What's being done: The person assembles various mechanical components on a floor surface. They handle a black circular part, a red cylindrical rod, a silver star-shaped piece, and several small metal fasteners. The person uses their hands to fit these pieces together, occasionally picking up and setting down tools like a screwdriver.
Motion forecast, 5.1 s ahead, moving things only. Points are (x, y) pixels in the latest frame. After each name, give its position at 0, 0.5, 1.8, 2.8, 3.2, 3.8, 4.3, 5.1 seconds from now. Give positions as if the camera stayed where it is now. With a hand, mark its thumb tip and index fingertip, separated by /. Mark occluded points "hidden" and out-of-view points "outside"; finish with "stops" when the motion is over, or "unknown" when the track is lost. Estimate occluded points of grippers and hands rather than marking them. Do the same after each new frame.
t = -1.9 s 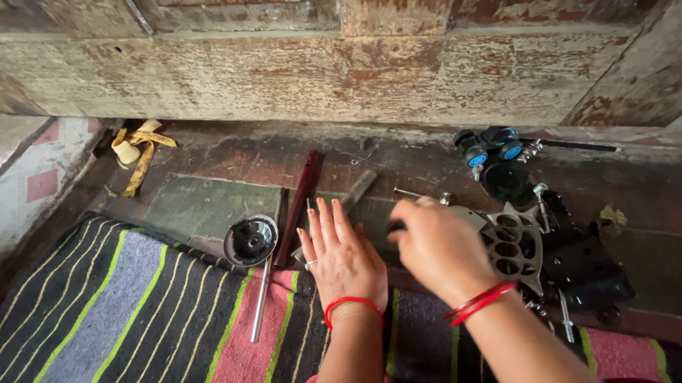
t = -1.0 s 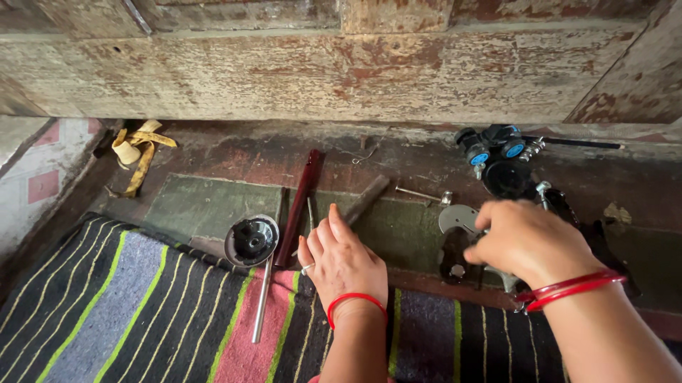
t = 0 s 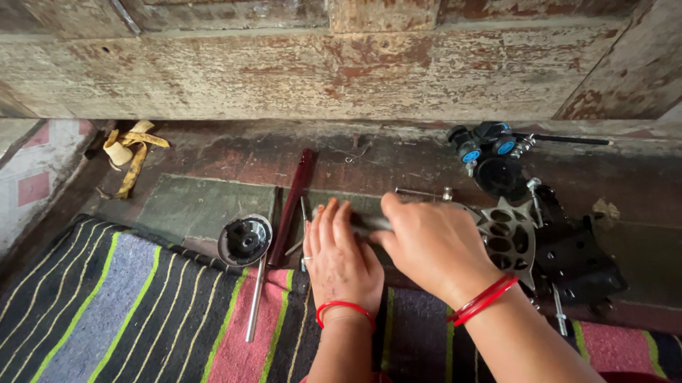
thick grey metal tube: (373, 223) (521, 201) (502, 268) (478, 261) stops
dark red cylindrical rod: (292, 207) (292, 207) (292, 207) (292, 207) (292, 207) (304, 192) (349, 187) (496, 252)
left hand: (359, 239)/(344, 200) (354, 243)/(339, 213) (368, 199)/(353, 182) (392, 143)/(390, 151) (338, 231)/(298, 194) (312, 232)/(277, 222) (338, 205)/(309, 211) (325, 252)/(300, 224)
right hand: (378, 235)/(396, 219) (515, 210)/(553, 214) (481, 277)/(514, 261) (477, 226)/(505, 193) (502, 247)/(506, 233) (468, 232)/(489, 214) (434, 188)/(439, 190) (477, 240)/(509, 215)

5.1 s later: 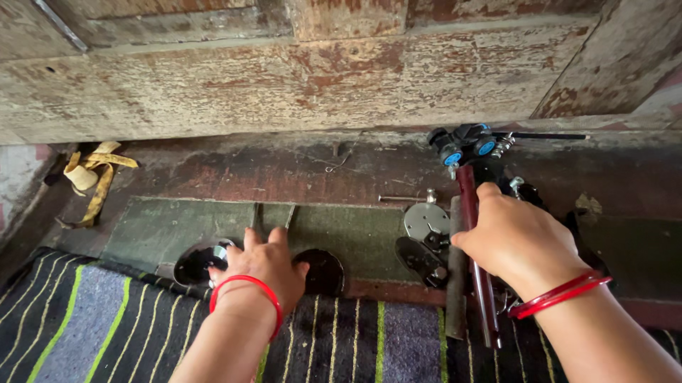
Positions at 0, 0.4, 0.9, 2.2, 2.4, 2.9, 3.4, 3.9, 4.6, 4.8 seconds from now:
dark red cylindrical rod: (476, 255) (465, 267) (455, 274) stops
long silver rod: (257, 216) (266, 218) (318, 261) (473, 265) (473, 266) (469, 288) stops
black round dish with shiny rim: (202, 263) (202, 263) (202, 263) (202, 263) (202, 263) (202, 263) (202, 263) (202, 263) (199, 265) (269, 258)
bent thin metal lever: (290, 217) (290, 217) hidden (281, 217) (276, 228) (316, 217) (401, 248) (486, 279) hidden hidden
left hand: (305, 267)/(278, 240) (267, 264)/(263, 242) (318, 241)/(332, 190) (303, 274)/(276, 244) (280, 264)/(274, 249) (316, 228)/(307, 220) (383, 236)/(367, 219) (304, 277)/(275, 251) (262, 270)/(257, 252) (252, 241)/(260, 223)
right hand: (458, 242)/(488, 214) (451, 253)/(480, 212) (402, 209)/(396, 211) (479, 256)/(482, 242) (475, 258)/(479, 244) (422, 191)/(417, 187) (435, 190)/(424, 181) (467, 249)/(477, 236) (451, 219)/(473, 223) (445, 197)/(460, 196)

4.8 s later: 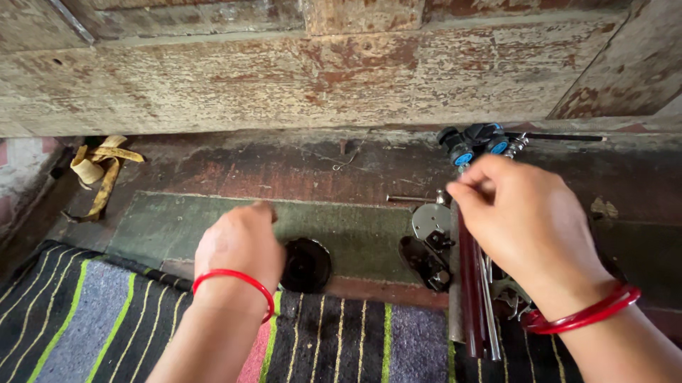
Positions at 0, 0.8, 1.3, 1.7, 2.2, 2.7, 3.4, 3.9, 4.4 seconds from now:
black round dish with shiny rim: (267, 254) (487, 240) (489, 249) (498, 249) stops
black round dish: (305, 265) (305, 265) (305, 265) (321, 262) (357, 226) (496, 195) (417, 237) (334, 248) (320, 256)
black oval machine part: (424, 263) (424, 263) (424, 263) (424, 263) (424, 263) (424, 263) (424, 263) (424, 263) (402, 257)
left hand: (262, 235)/(269, 217) (295, 277)/(278, 250) (280, 256)/(273, 251) (336, 284)/(276, 246) (348, 220)/(330, 205) (248, 157)/(250, 154) (391, 223)/(389, 219) (308, 244)/(308, 224) (303, 238)/(296, 220)
right hand: (459, 196)/(474, 196) (514, 218)/(507, 208) (503, 217)/(503, 211) (465, 192)/(469, 188) (403, 209)/(396, 179) (509, 178)/(519, 167) (434, 202)/(416, 203) (424, 215)/(426, 211) (431, 268)/(422, 244)

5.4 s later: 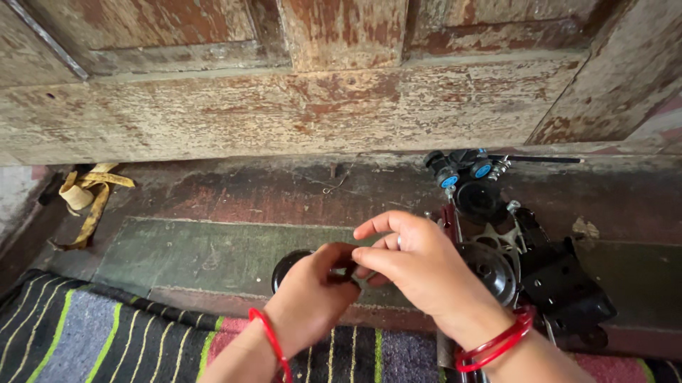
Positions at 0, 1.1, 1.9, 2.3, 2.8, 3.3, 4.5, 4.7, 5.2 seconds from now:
dark red cylindrical rod: (450, 223) (450, 223) (450, 223) (450, 223) (450, 223) (450, 223) (450, 223) (434, 287) (431, 278)
long silver rod: (482, 337) (482, 337) (482, 337) (482, 337) (460, 286) (456, 279) (288, 287) (295, 255) (301, 275)
black round dish with shiny rim: (485, 273) hidden (417, 251) (383, 256) (296, 276) (310, 277) stops
left hand: (355, 281)/(361, 255) (298, 246)/(275, 202) (379, 246)/(378, 239) (359, 248)/(366, 247) (276, 266)/(277, 253) (318, 245)/(299, 227) (301, 274)/(282, 275) (303, 276)/(280, 268) (304, 275)/(273, 259)
right hand: (360, 253)/(357, 241) (456, 297)/(482, 260) (433, 213)/(423, 210) (414, 207)/(397, 201) (445, 260)/(465, 256) (443, 247)/(466, 266) (428, 267)/(465, 296) (437, 271)/(458, 294) (429, 275)/(449, 293)

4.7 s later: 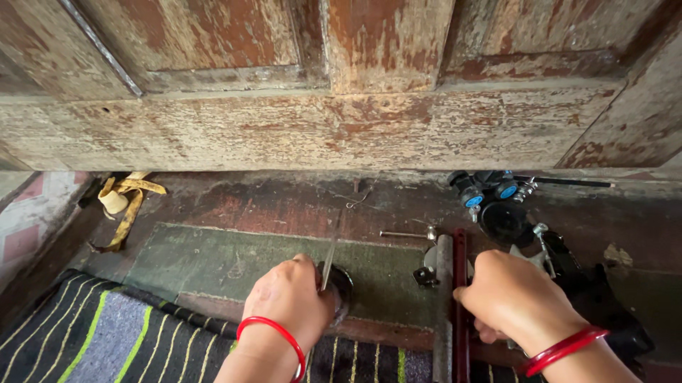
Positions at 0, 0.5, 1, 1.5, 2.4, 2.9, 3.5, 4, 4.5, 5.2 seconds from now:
thick grey metal tube: (443, 309) (443, 309) (443, 309) (443, 309) (431, 276) (350, 293) (343, 267) (343, 316) stops
dark red cylindrical rod: (461, 311) (460, 301) (398, 269) (349, 284) (326, 258) (325, 243) stops
long silver rod: (326, 271) (332, 291) (336, 242) stops
small black metal block: (425, 278) (425, 278) (425, 278) (425, 278) (425, 278) hidden hidden hidden (306, 257) hidden
left hand: (329, 291)/(306, 282) (329, 291)/(300, 273) (405, 256)/(390, 266) (357, 274)/(338, 264) (351, 271)/(322, 263) (366, 301)/(351, 287) (346, 320)/(322, 287) (393, 261)/(373, 257) (323, 296)/(319, 288) (328, 279)/(321, 265)
right hand: (462, 294)/(484, 319) (454, 298)/(475, 318) (400, 250)/(397, 276) (418, 271)/(422, 285) (424, 268)/(436, 293) (408, 258)/(397, 267) (420, 314)/(399, 284) (396, 288)/(379, 258) (458, 235)/(455, 226) (432, 288)/(440, 253)

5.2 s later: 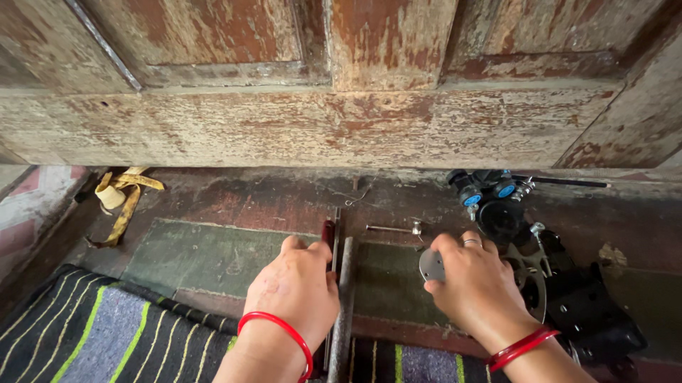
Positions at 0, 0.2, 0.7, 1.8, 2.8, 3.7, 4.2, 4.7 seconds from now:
semicircular silver plate: (432, 266) (428, 274) (394, 295) (312, 303) hidden (306, 337) stops
bent thin metal lever: (466, 295) (466, 295) (466, 295) (419, 350) (372, 266) hidden hidden hidden
small dark L-shaped bracket: (472, 327) (472, 327) (472, 327) (472, 327) (472, 327) (461, 322) (391, 320) hidden
left hand: (327, 278)/(321, 263) (338, 269)/(329, 253) (365, 251)/(350, 231) (302, 283)/(311, 271) (365, 270)/(374, 276) (292, 294)/(279, 281) (393, 272)/(386, 266) (305, 298)/(307, 295)
right hand: (431, 288)/(439, 252) (423, 297)/(439, 242) (396, 278)/(397, 275) (429, 362)/(436, 345) (401, 245)/(390, 255) (451, 296)/(450, 289) (394, 260)/(376, 253) (452, 313)/(489, 331)

